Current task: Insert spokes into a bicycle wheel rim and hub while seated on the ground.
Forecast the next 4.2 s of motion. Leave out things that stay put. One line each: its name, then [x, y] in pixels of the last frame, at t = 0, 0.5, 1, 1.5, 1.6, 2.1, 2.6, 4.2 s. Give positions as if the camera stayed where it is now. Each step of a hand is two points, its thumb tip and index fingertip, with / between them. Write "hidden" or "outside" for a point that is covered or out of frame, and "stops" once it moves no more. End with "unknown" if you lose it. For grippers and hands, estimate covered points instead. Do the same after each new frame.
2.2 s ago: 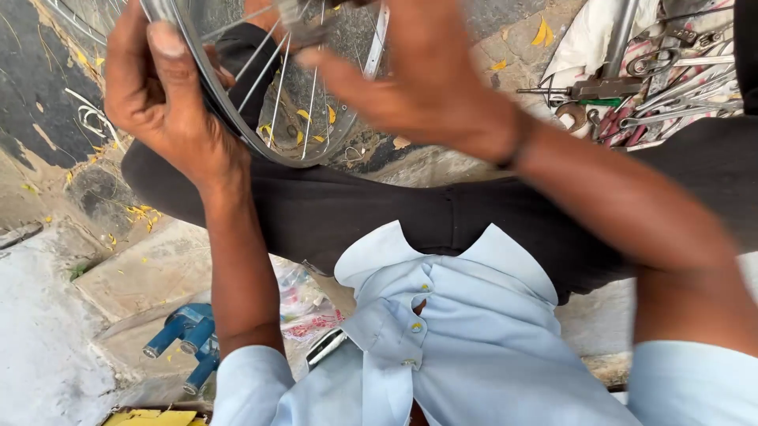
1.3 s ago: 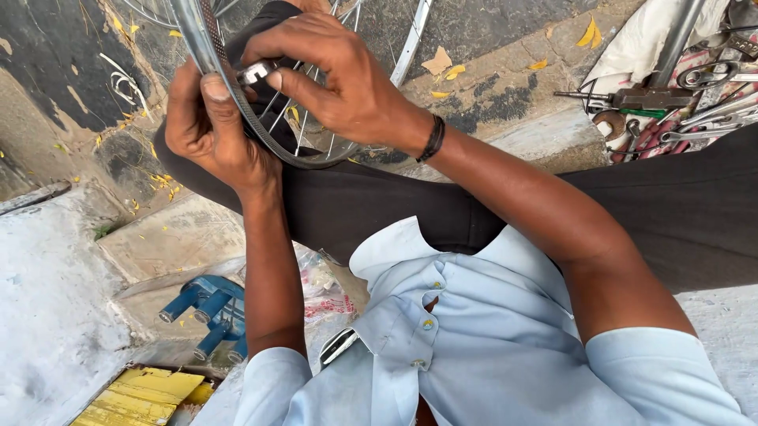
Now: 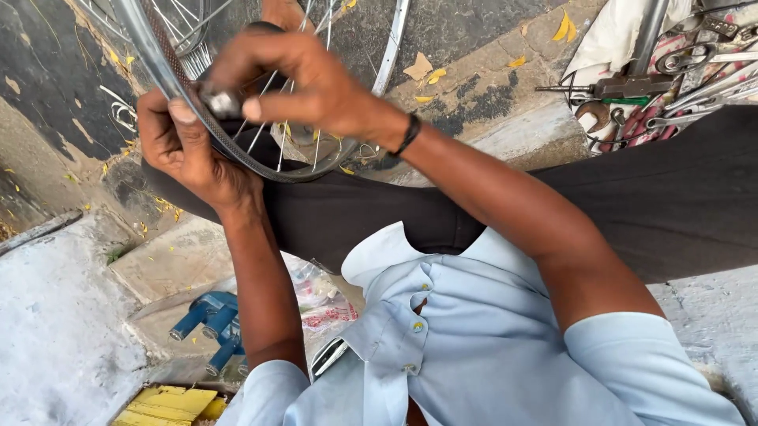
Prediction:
silver spoked bicycle wheel: [267, 65] [265, 60] [279, 60] [272, 43] [271, 41] [265, 42] [212, 14] outside
round metal spoke wrench: [224, 104] [227, 96] [228, 92] [235, 100] [227, 89] [220, 83] outside hidden
left hand: [180, 102]/[189, 94] [177, 100]/[189, 88] [188, 107]/[195, 93] [187, 105]/[204, 104] [187, 107]/[201, 98] [177, 90]/[197, 91] [221, 54]/[146, 9] [245, 5]/outside
right hand: [231, 125]/[197, 63] [227, 111]/[203, 39] [238, 124]/[217, 73] [246, 118]/[232, 78] [247, 114]/[238, 87] [239, 108]/[212, 58] outside outside

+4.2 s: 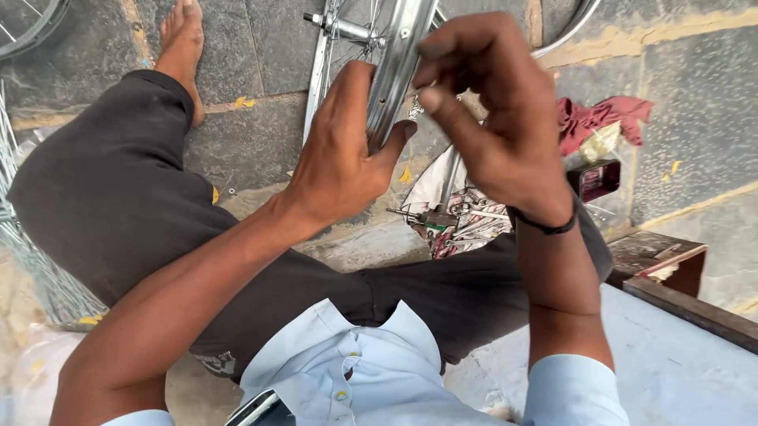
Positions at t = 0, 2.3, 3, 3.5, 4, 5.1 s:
silver spoked bicycle wheel: [373, 59] [321, 109] [358, 22] [364, 19] [381, 53] [392, 74]
left hand: [410, 124]/[386, 85] [326, 67]/[319, 77] [388, 50]/outside [385, 40]/outside [411, 70]/outside [411, 158]/[387, 116]
right hand: [437, 73]/[448, 45] [421, 31]/[410, 48] [341, 13]/[342, 11] [366, 17]/[364, 2] [428, 95]/[434, 92] [530, 39]/[517, 51]

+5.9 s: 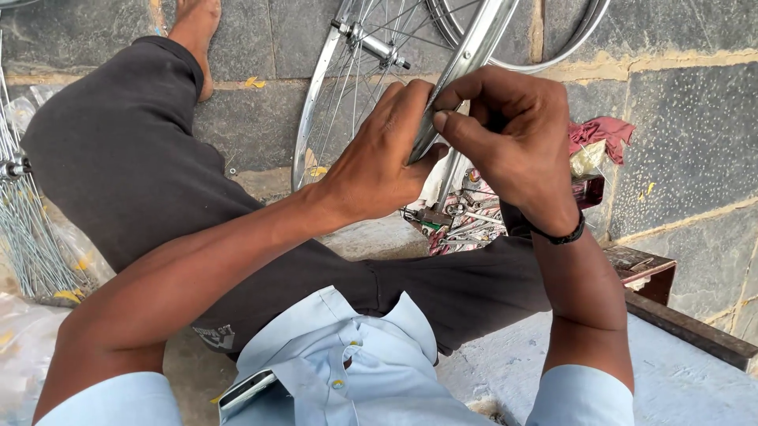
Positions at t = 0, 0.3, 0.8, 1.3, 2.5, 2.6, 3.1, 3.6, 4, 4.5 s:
silver spoked bicycle wheel: [397, 71] [385, 62] [393, 59] [394, 68] [350, 66] [370, 65] [371, 64] [376, 73] [365, 70] [357, 59]
round metal spoke wrench: [377, 158] [377, 158] [377, 158] hidden [365, 149] [365, 151] [396, 101] [389, 85] [380, 93] [367, 89]
left hand: [442, 152]/[437, 109] [439, 130]/[432, 85] [424, 46]/outside [424, 37]/outside [314, 20]/[310, 21] [339, 32]/[331, 8] [342, 80]/[324, 50] [352, 93]/[334, 74] [333, 93]/[303, 63] [315, 81]/[296, 92]
right hand: [441, 117]/[443, 109] [444, 95]/[452, 84] [409, 70]/[384, 34] [407, 38]/[385, 1] [368, 157]/[364, 148] [370, 160]/[365, 151] [376, 111]/[380, 111] [357, 115]/[371, 81] [365, 105]/[347, 85] [345, 112]/[344, 79]

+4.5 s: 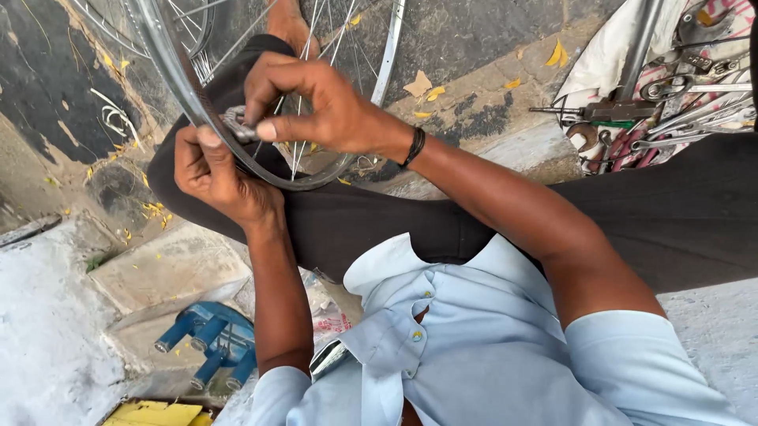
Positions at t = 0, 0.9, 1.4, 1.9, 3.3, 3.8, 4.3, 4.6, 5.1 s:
silver spoked bicycle wheel: [272, 65] [291, 64] [282, 53] [282, 49] outside outside outside outside [213, 25]
round metal spoke wrench: [240, 124] [249, 119] [251, 120] [243, 119] [480, 55] stops
left hand: [206, 138]/[224, 141] [208, 129]/[218, 118] [214, 128]/[223, 116] [210, 131]/[216, 118] [299, 25]/outside [309, 90]/[252, 38] [329, 32]/outside [306, 70]/[253, 30] [302, 82]/[245, 41]
right hand: [260, 142]/[242, 112] [264, 141]/[243, 94] [245, 137]/[231, 85] [256, 145]/[230, 99] outside outside outside [228, 46]/outside [230, 68]/[186, 52]

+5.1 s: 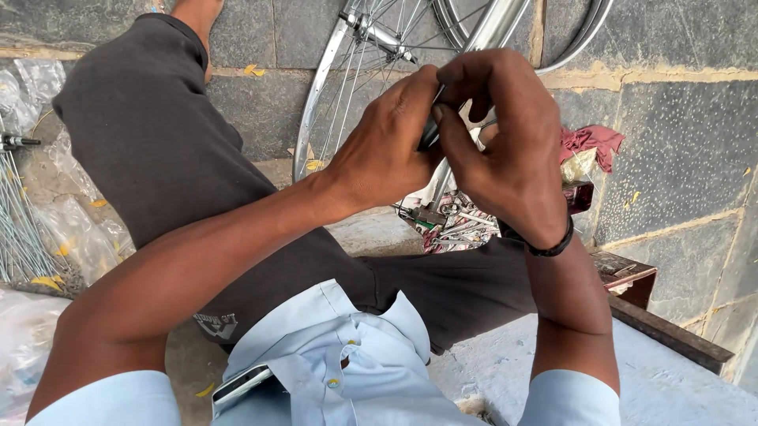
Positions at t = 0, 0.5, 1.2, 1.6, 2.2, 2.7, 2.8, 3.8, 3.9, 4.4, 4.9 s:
silver spoked bicycle wheel: [391, 59] [374, 58] [465, 88] [461, 80] [442, 96] [454, 45] [452, 26] [445, 21] [431, 17] [432, 32] [442, 40]
left hand: [441, 137]/[443, 95] [433, 106]/[435, 70] [440, 101]/[438, 55] [424, 90]/[414, 41] [425, 79]/[404, 24] [454, 62]/outside [453, 88]/outside [451, 41]/outside [442, 22]/outside [450, 30]/outside [447, 83]/[432, 26]
right hand: [445, 109]/[454, 87] [445, 92]/[463, 68] [428, 112]/[409, 80] [432, 100]/[407, 80] [418, 96]/[401, 60] [392, 49]/[381, 52] [425, 44]/[408, 32] [426, 43]/[417, 38] [421, 62]/[411, 58] [374, 83]/[355, 60] [399, 30]/[393, 15]

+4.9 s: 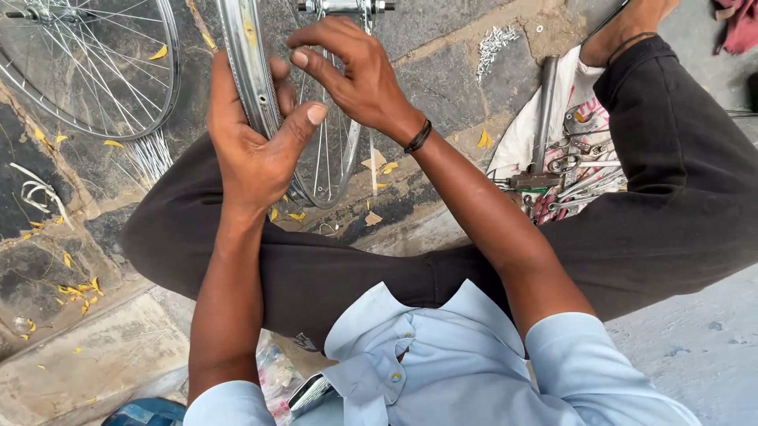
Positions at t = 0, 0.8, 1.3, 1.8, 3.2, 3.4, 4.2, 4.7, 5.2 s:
silver spoked bicycle wheel: [296, 77] [312, 13] [311, 4] [263, 84] [328, 142] [338, 146] [296, 118] [245, 89] [235, 86]
left hand: [325, 113]/[279, 70] [344, 109]/[299, 75] [367, 107]/[322, 74] [338, 125]/[287, 110] [276, 152]/[272, 118] [278, 148]/[277, 123] [290, 124]/[247, 95] [287, 131]/[214, 63] [287, 131]/[206, 64]
right hand: [304, 58]/[301, 41] [501, 52]/[508, 38] [522, 19]/[525, 22] [288, 92]/[275, 69] [316, 137]/[287, 122] [299, 137]/[274, 130] [320, 74]/[324, 55] [292, 72]/[279, 58] [327, 22]/[331, 23]

